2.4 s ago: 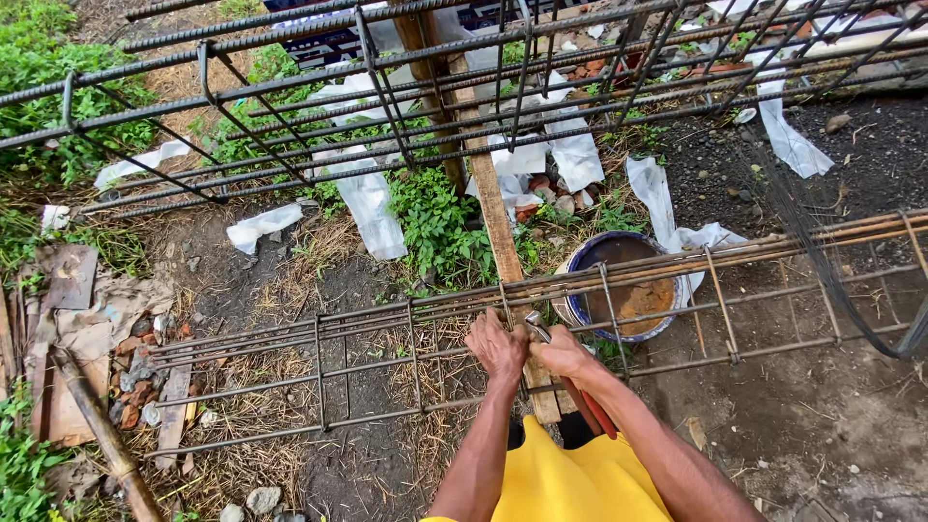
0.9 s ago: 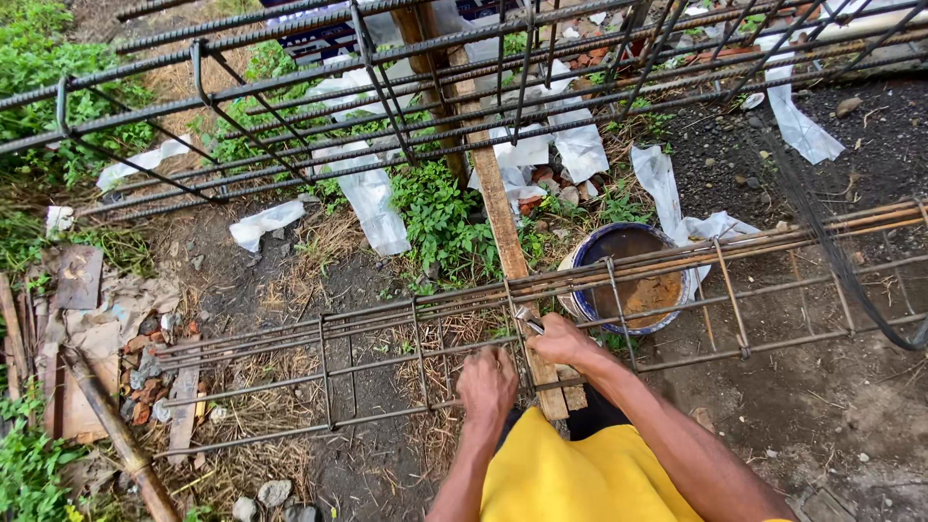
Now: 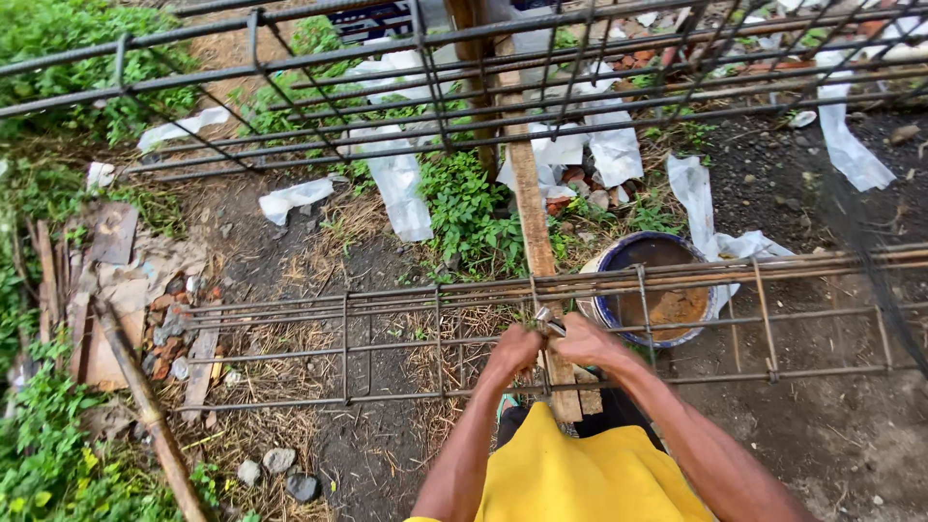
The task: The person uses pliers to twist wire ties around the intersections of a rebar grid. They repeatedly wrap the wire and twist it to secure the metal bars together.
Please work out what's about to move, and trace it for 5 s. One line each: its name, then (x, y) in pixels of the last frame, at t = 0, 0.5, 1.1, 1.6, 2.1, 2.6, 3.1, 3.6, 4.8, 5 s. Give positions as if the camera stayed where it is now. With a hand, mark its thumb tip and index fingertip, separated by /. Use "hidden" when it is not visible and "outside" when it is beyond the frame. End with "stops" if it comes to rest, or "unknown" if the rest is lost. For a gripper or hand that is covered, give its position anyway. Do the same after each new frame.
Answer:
red-handled pliers: (560, 331) (562, 326) (554, 333) (597, 351) (560, 344) (547, 312) (533, 322) (575, 410) (620, 322) (582, 333)
left hand: (535, 343)/(538, 354) (521, 334)/(527, 336) (535, 336)/(536, 335) (539, 335)/(540, 335) (533, 338)/(537, 336) (530, 339)/(531, 343) (534, 337)/(530, 344) (535, 326)/(544, 328) (537, 311)/(539, 324) (539, 310)/(540, 324)
right hand: (560, 348)/(565, 353) (553, 346)/(563, 351) (538, 341)/(557, 351) (551, 338)/(563, 339) (560, 369)/(566, 375) (543, 328)/(553, 328) (529, 339)/(540, 347) (532, 399)/(534, 399) (620, 359)/(618, 345) (607, 344)/(609, 339)

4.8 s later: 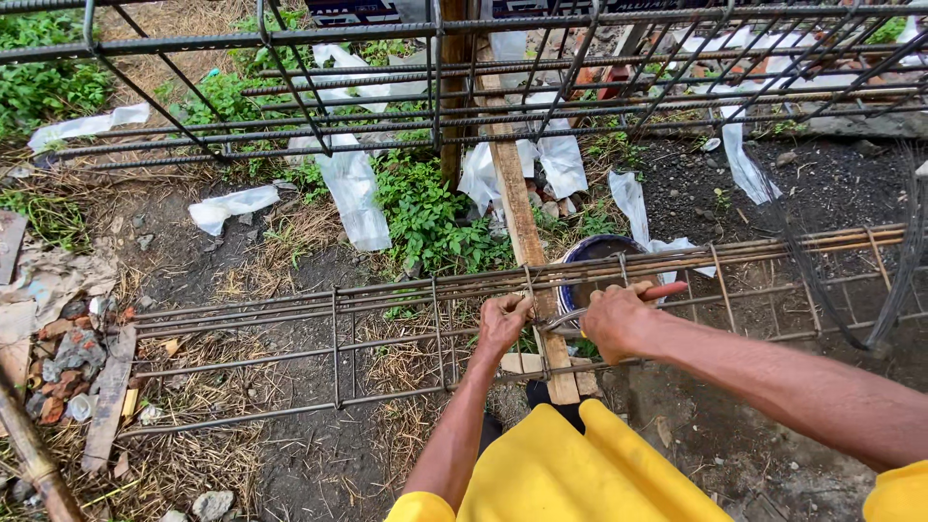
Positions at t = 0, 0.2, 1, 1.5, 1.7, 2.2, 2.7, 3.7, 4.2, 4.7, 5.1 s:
red-handled pliers: (609, 306) (571, 320) (611, 298) (596, 315) (617, 325) (601, 333) (613, 337) (618, 323) (626, 307) (612, 428) (601, 447)
left hand: (529, 301)/(531, 314) (532, 300)/(533, 314) (578, 336)/(572, 307) (596, 327)/(583, 323) (601, 327)/(590, 323) (607, 338)/(601, 313) (630, 348)/(595, 331) (620, 329)/(610, 325) (619, 308)/(610, 303) (598, 404)/(577, 420) (572, 413)/(566, 420)
right hand: (612, 340)/(607, 328) (597, 328)/(595, 325) (601, 324)/(595, 302) (617, 338)/(588, 286) (618, 338)/(625, 330) (622, 336)/(618, 324) (623, 359)/(646, 362) (653, 323)/(652, 325) (661, 302)/(650, 295) (621, 445)/(638, 420) (628, 487)/(610, 445)

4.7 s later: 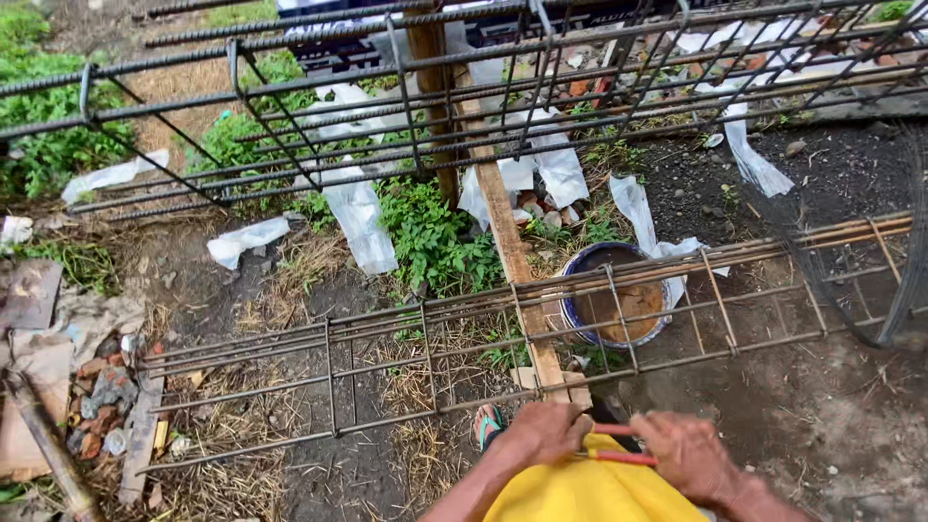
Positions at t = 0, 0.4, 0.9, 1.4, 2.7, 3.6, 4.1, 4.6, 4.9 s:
red-handled pliers: (609, 444) (597, 464) (630, 476) (650, 474) (618, 425) (518, 400) (480, 403) (474, 408) (463, 404)
left hand: (591, 420)/(572, 437) (565, 430)/(559, 438) (606, 463)/(592, 448) (622, 475)/(617, 456) (539, 433)/(525, 454) (434, 351)/(430, 359) (418, 344)/(419, 360) (416, 339)/(414, 341) (412, 334)/(421, 343)
right hand: (620, 460)/(637, 434) (628, 505)/(609, 460) (593, 422)/(594, 465) (589, 425)/(609, 459) (571, 431)/(557, 426) (512, 400)/(497, 397) (454, 373)/(453, 366) (446, 381)/(446, 375) (441, 377)/(440, 372)

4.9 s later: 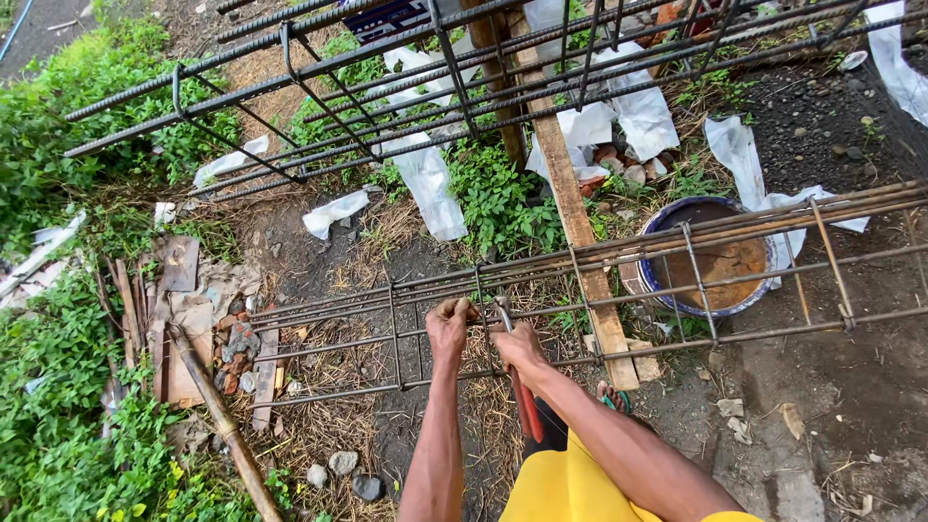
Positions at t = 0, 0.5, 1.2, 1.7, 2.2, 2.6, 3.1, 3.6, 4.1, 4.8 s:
red-handled pliers: (519, 368) (513, 368) (513, 364) (527, 351) (531, 346) (533, 346) (532, 344) (535, 341) (496, 303) (472, 298)
left hand: (465, 300)/(475, 308) (475, 308)/(483, 314) (490, 313)/(475, 308) (488, 315)/(485, 315) (489, 313)/(480, 338) (489, 310)/(486, 326) (479, 341)/(489, 328) (482, 330)/(482, 322) (490, 331)/(481, 320) (494, 333)/(495, 327)
right hand: (497, 341)/(497, 336) (494, 337)/(493, 333) (495, 334)/(499, 337) (498, 329)/(501, 329) (498, 328)/(508, 317) (498, 328)/(506, 321) (494, 327)/(508, 317) (495, 326)/(504, 324) (505, 317)/(505, 311) (490, 316)/(489, 313)

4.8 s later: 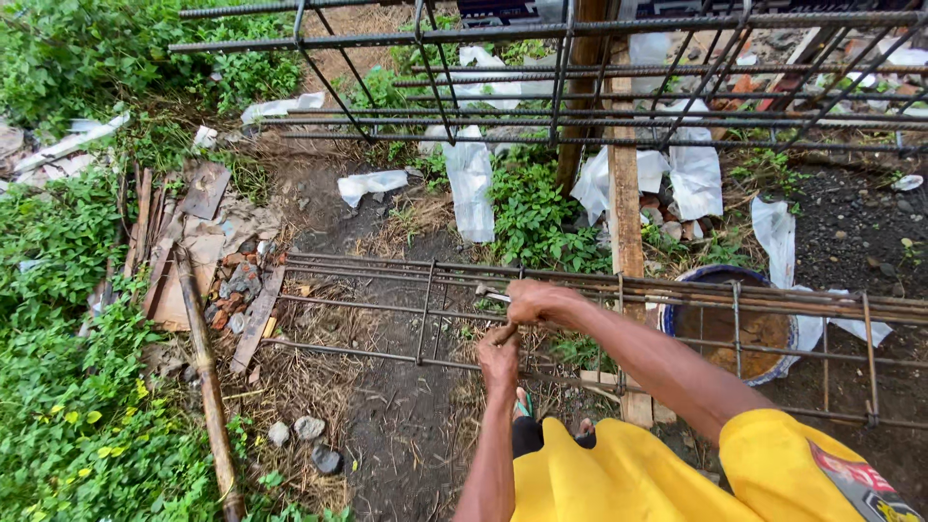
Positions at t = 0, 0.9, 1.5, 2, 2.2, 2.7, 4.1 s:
red-handled pliers: (505, 299) (527, 323) (589, 315) (614, 306) (598, 298) (576, 300) (554, 321)
left hand: (521, 337)/(523, 332) (518, 326)/(519, 324) (529, 332)/(514, 320) (515, 333)/(513, 326) (514, 335)/(513, 326) (513, 333)/(513, 327) (519, 343)/(497, 311)
right hand: (518, 321)/(517, 317) (533, 336)/(537, 340) (543, 285)/(555, 291) (625, 313)/(585, 307) (604, 313)/(591, 305) (577, 314)/(559, 296) (571, 328)/(571, 324)

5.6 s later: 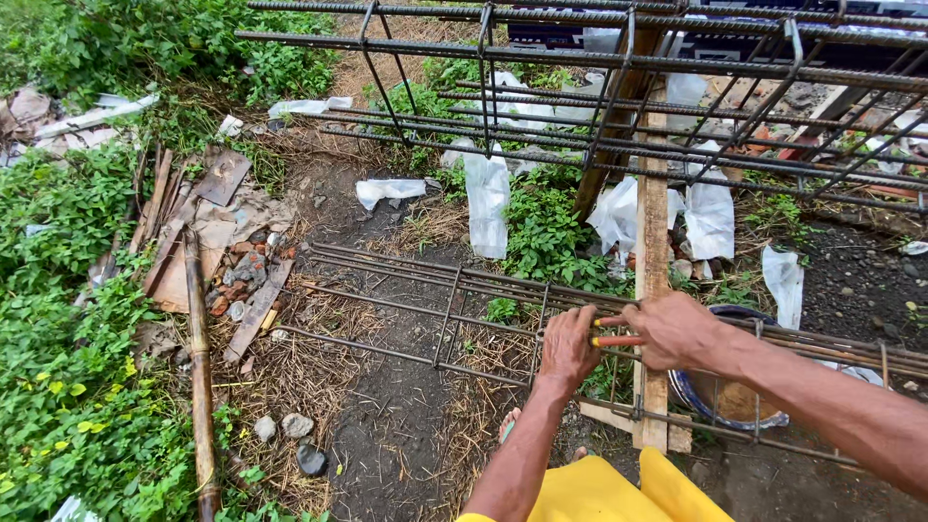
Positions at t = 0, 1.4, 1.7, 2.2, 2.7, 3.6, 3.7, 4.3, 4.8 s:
red-handled pliers: (603, 332) (609, 321) (617, 334) (634, 363) (670, 450) (696, 494) (702, 448) (572, 302) (492, 306)
left hand: (586, 340)/(595, 319) (603, 335)/(603, 303) (626, 343)/(613, 333) (642, 371)/(629, 379) (660, 433)/(644, 446) (714, 492)/(691, 501) (669, 456)/(647, 471) (500, 337)/(500, 348) (452, 310)/(456, 318)
right hand: (652, 337)/(637, 317) (647, 327)/(625, 308) (644, 351)/(649, 339) (647, 381)/(669, 391) (719, 479)/(688, 435) (671, 480)/(650, 457) (676, 450)/(666, 456) (557, 315)/(551, 314) (491, 318)/(494, 323)

